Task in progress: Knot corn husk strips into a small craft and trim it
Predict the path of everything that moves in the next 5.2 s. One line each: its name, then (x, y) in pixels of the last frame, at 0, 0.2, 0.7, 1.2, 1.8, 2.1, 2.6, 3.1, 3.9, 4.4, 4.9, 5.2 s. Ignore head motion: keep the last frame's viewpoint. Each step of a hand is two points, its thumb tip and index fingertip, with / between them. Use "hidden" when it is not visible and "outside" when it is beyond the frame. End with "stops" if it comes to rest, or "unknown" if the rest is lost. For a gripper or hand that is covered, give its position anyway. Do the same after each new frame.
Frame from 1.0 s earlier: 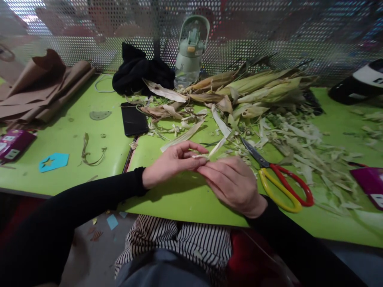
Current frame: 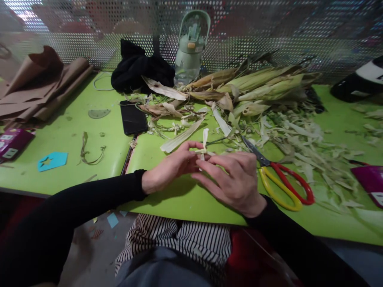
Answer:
small knotted corn husk craft: (205, 150) (205, 151) (207, 156) (206, 156) (201, 155) (202, 162) (204, 158) (207, 165) (199, 151) (187, 146) (185, 153) (185, 153)
long pale corn husk strip: (221, 121) (221, 121) (221, 121) (221, 121) (221, 121) (221, 121) (221, 121) (221, 121) (222, 115) (244, 86) (233, 96) (232, 116)
left hand: (200, 152)/(204, 149) (206, 156)/(204, 149) (209, 159)/(206, 157) (208, 160)/(206, 155) (204, 159)/(203, 153) (204, 165)/(208, 162) (205, 163)/(206, 157) (209, 169)/(207, 163) (198, 154)/(194, 153) (187, 143)/(187, 141) (232, 105)/(227, 110) (228, 113)/(220, 119)
right hand: (196, 170)/(199, 165) (202, 167)/(200, 164) (210, 157)/(210, 159) (209, 158)/(209, 155) (205, 167)/(202, 171) (206, 163)/(211, 164) (209, 159)/(210, 151) (208, 167)/(208, 168) (220, 124)/(225, 125) (242, 102)/(243, 109) (229, 117)/(226, 115) (234, 124)/(230, 136)

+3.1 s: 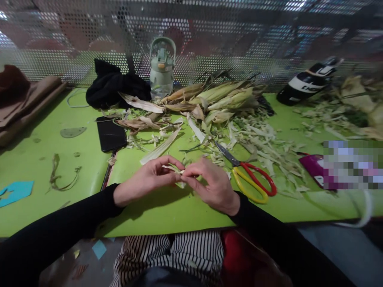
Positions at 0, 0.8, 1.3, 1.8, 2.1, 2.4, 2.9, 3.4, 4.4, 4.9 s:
small knotted corn husk craft: (181, 173) (173, 160) (164, 156) (162, 163) stops
long pale corn husk strip: (196, 129) (194, 124) (204, 101) (192, 111) (195, 127) (195, 136) (210, 135) (219, 149) (186, 126) (196, 124)
short curled corn husk strip: hidden hidden hidden hidden hidden hidden (159, 104) (160, 120) stops
left hand: (183, 176)/(182, 170) (173, 163)/(172, 161) (164, 152)/(165, 151) (194, 117)/(191, 121) (193, 124)/(187, 129) (192, 129)/(187, 133) (158, 94)/(159, 98) (209, 132)/(207, 147) (177, 131)/(174, 137) (184, 131)/(181, 137)
right hand: (182, 174)/(183, 175) (194, 131)/(198, 132) (204, 113)/(208, 118) (193, 128)/(193, 125) (198, 133)/(199, 143) (198, 138)/(201, 145) (214, 141)/(217, 145) (223, 145)/(216, 146) (247, 177)/(256, 173) (225, 186)/(232, 174)

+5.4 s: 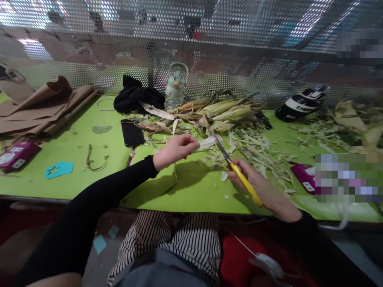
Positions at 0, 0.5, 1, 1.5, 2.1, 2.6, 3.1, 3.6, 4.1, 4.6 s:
long pale corn husk strip: (207, 143) (207, 147) (210, 129) (188, 131) (194, 131) (196, 131) (211, 133) (207, 129) (201, 127) (191, 130)
left hand: (199, 144)/(196, 148) (201, 148)/(197, 151) (181, 126)/(182, 126) (190, 142)/(188, 145) (193, 154)/(191, 146) (191, 152)/(191, 146) (193, 152)/(190, 148) (195, 151)/(189, 148) (194, 154)/(189, 149) (191, 152)/(190, 148)
right hand: (221, 172)/(230, 171) (229, 158)/(231, 153) (216, 143)/(212, 141) (192, 150)/(188, 148) (193, 153)/(189, 150) (193, 153)/(190, 151) (194, 154)/(196, 155) (192, 152)/(198, 149) (192, 152)/(197, 148) (193, 154)/(192, 152)

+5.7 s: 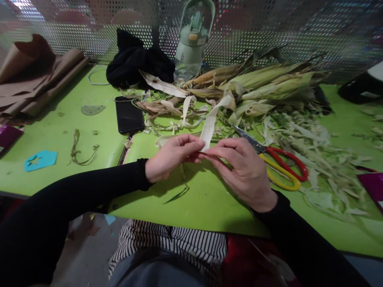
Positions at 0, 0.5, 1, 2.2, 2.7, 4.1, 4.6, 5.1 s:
long pale corn husk strip: (214, 115) (215, 115) (223, 113) (219, 114) (234, 119) (218, 149) (215, 150) (254, 94)
left hand: (207, 141)/(202, 146) (209, 143)/(203, 148) (215, 151)/(206, 145) (207, 144)/(202, 144) (215, 154)/(207, 143) (204, 143)/(207, 142) (205, 147)/(206, 148) (232, 136)/(227, 138)
right hand: (207, 156)/(202, 153) (208, 154)/(208, 156) (212, 151)/(215, 153) (212, 153)/(207, 149) (215, 151)/(217, 154) unknown

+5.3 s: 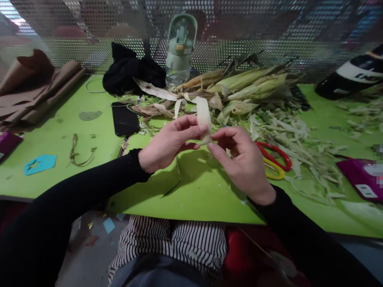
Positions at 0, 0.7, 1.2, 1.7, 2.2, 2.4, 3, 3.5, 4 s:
long pale corn husk strip: (203, 116) (201, 111) (238, 123) (202, 117) (217, 113) (245, 117) (259, 148) (222, 142) (204, 126)
left hand: (208, 124)/(201, 127) (204, 138)/(202, 144) (208, 152)/(207, 143) (202, 146)/(201, 141) (206, 146)/(203, 144) (213, 151)/(207, 144) (213, 147)/(204, 146) (206, 151)/(202, 146) (206, 151)/(201, 147)
right hand: (208, 143)/(210, 137) (206, 150)/(202, 146) (206, 147)/(208, 149) (207, 152)/(201, 148) (207, 149)/(206, 148) (209, 147)/(211, 148) (209, 148)/(209, 148) (204, 151)/(211, 144) (205, 152)/(205, 151)

